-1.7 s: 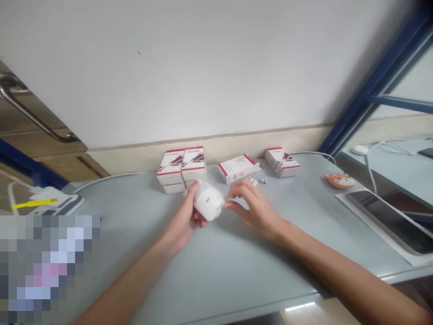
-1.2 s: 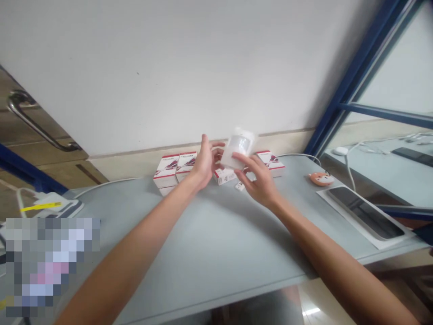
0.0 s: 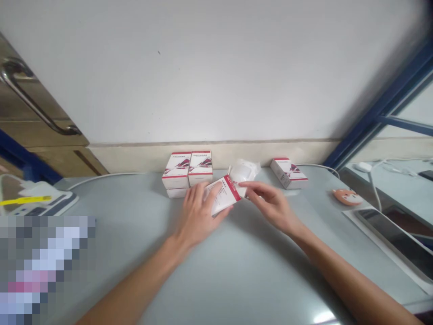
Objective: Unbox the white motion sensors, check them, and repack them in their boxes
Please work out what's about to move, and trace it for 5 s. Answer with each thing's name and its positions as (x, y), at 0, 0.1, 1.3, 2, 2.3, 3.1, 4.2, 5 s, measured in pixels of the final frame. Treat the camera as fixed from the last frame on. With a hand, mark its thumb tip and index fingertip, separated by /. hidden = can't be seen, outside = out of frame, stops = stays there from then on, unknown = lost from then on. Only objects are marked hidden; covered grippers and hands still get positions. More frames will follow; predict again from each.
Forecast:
white motion sensor in plastic bag: (244, 172) (242, 175) (216, 177) (224, 186) hidden hidden hidden hidden
red and white cardboard box: (222, 194) (222, 193) (212, 186) (224, 197) (223, 205) (226, 196) (230, 199) (224, 197)
white mounting bracket: (259, 193) (259, 193) (259, 193) (254, 190) (211, 186) (223, 189) (235, 198) (226, 194)
small white ball-joint mount: (271, 190) (271, 190) (271, 190) (271, 190) (271, 190) (271, 190) (247, 184) (240, 185)
left hand: (227, 203)/(223, 184) (226, 203)/(223, 184) (225, 197)/(202, 167) (225, 201)/(208, 175) (228, 205)/(207, 192) (228, 206)/(208, 197) (238, 212)/(225, 218) (231, 208)/(221, 205)
right hand: (248, 192)/(241, 183) (247, 191)/(250, 170) (263, 183)/(260, 163) (255, 192)/(253, 192) (222, 186)/(217, 190) (270, 182)/(271, 170) (256, 190)/(251, 187) (248, 195)/(242, 180)

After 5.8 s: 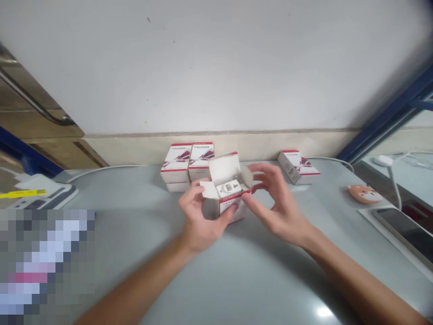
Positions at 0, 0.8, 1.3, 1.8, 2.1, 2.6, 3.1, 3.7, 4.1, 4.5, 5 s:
red and white cardboard box: (228, 194) (236, 206) (236, 204) (253, 157) (245, 175) (177, 153) (173, 151) stops
red and white cardboard box: (298, 167) (298, 167) (298, 167) (298, 167) (298, 167) (298, 167) (298, 167) (263, 165) (244, 187) (264, 213) (256, 210)
left hand: (233, 207)/(207, 194) (232, 212)/(224, 194) (235, 210)/(230, 194) (220, 196)/(213, 174) (210, 194)/(210, 174) (160, 168)/(167, 159) (165, 169)/(153, 157) (242, 198)/(237, 180) (240, 201)/(224, 174) (252, 225)/(262, 222) (244, 225)/(253, 198)
right hand: (247, 197)/(251, 171) (253, 197)/(246, 191) (246, 201)/(240, 191) (257, 178)/(267, 157) (253, 184)/(250, 171) (176, 166)/(162, 159) (209, 162)/(198, 142) (275, 157)/(254, 165) (260, 182)/(249, 169) (270, 169)/(269, 192) (277, 183)/(267, 182)

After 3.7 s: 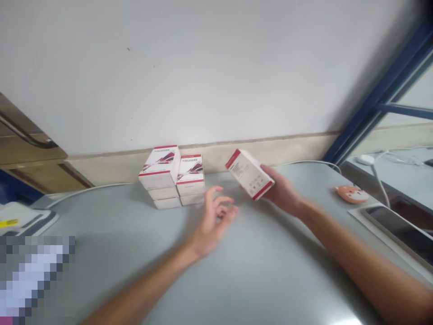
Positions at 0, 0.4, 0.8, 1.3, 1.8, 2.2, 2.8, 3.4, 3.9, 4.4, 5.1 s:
red and white cardboard box: (250, 174) (232, 200) (250, 227) (240, 222) (222, 209) (217, 208) (218, 203) (222, 205) (219, 202) (222, 205) (226, 206)
white mounting bracket: hidden hidden hidden (236, 231) (232, 218) (230, 209) (229, 204) (239, 204) (254, 191) hidden hidden
small white ball-joint mount: hidden hidden hidden (246, 235) hidden hidden hidden hidden (237, 195) (240, 200) (245, 196)
left hand: (232, 210)/(226, 190) (230, 213)/(212, 186) (242, 238)/(249, 234) (235, 239)/(237, 209) unknown
right hand: (262, 165)/(243, 174) (247, 192)/(236, 179) (254, 178)/(257, 201) (260, 192)/(251, 192) (250, 202)/(239, 196) (245, 209)/(234, 198) (240, 214)/(232, 198) (243, 209)/(239, 199) (257, 187)/(255, 184) (246, 209)/(238, 195) (251, 198)/(252, 199)

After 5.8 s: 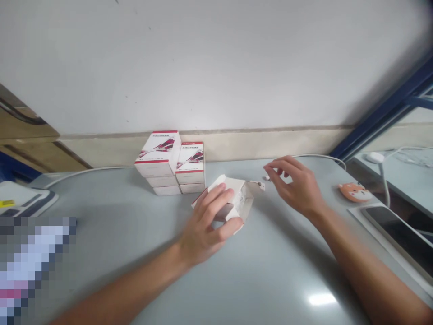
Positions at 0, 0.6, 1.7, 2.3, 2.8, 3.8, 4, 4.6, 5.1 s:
red and white cardboard box: (227, 202) (223, 200) (218, 190) (240, 165) (232, 169) stops
white motion sensor with antenna: (239, 202) (237, 197) (292, 161) (290, 151) (234, 209) (222, 224) (224, 224) (223, 220) (224, 225)
clear plastic bag: (240, 201) (239, 195) (284, 160) (282, 150) (234, 201) (229, 154) (230, 149) (235, 152) (240, 154)
left hand: (227, 217)/(238, 224) (228, 215)/(237, 222) (227, 204)/(217, 179) (241, 166)/(251, 149) (227, 210)/(238, 214) (224, 217)/(237, 218) (221, 211)/(239, 216) (213, 204)/(235, 205) (216, 216)/(237, 217)
right hand: (268, 174)/(265, 176) (251, 196)/(249, 198) (325, 147)/(318, 151) (318, 152)/(322, 154) (261, 180)/(253, 179) (239, 147)/(237, 140) (241, 146)/(234, 139) (236, 167)/(231, 172) (238, 192)/(242, 206)

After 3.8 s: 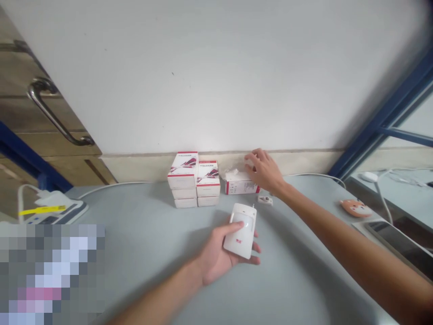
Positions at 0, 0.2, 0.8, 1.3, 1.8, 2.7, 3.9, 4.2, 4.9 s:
white motion sensor with antenna: (240, 230) (242, 231) (240, 227) (241, 231) (252, 240) (245, 244) (239, 231) (235, 228) (237, 225)
clear plastic bag: (240, 171) (241, 166) (246, 168) (251, 170) (251, 170) (251, 170) (251, 170) (251, 170) (247, 167)
left hand: (241, 223)/(253, 226) (238, 218)/(254, 224) (231, 212)/(250, 214) (234, 223)/(253, 224) (243, 228)/(261, 245) (241, 229)/(253, 241) (230, 221)/(244, 220) (227, 218)/(245, 219) (231, 219)/(244, 219)
right hand: (249, 164)/(247, 159) (251, 164)/(245, 158) (251, 179)/(245, 185) (252, 202)/(256, 216) (294, 167)/(294, 178) (308, 163)/(305, 164) (265, 192)/(258, 189) (255, 207)/(245, 204) (253, 163)/(253, 169)

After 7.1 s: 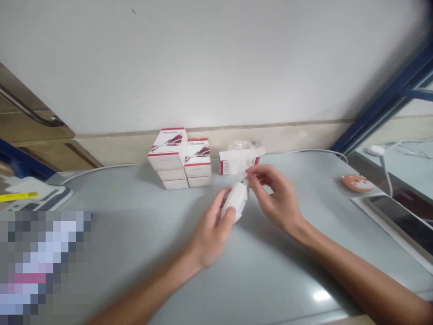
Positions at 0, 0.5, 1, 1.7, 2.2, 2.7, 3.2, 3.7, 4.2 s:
white motion sensor with antenna: (234, 202) (230, 199) (224, 197) (229, 186) (233, 189) (232, 193) (211, 180) (208, 179) (215, 186)
clear plastic bag: (241, 162) (241, 161) (228, 157) (229, 166) (234, 185) (232, 191) (209, 177) (207, 179) (214, 186)
left hand: (236, 205)/(234, 190) (229, 208)/(224, 183) (219, 193)/(225, 188) (222, 192)/(223, 175) (230, 207)/(229, 185) (236, 211)/(232, 189) (208, 174)/(214, 170) (206, 176)/(212, 173) (216, 183)/(216, 169)
right hand: (252, 177)/(247, 175) (251, 184)/(247, 182) (245, 188)/(244, 182) (237, 191)/(234, 182) (237, 203)/(232, 196) (226, 216)/(224, 200) (240, 191)/(239, 185) (226, 214)/(225, 209) (238, 204)/(243, 206)

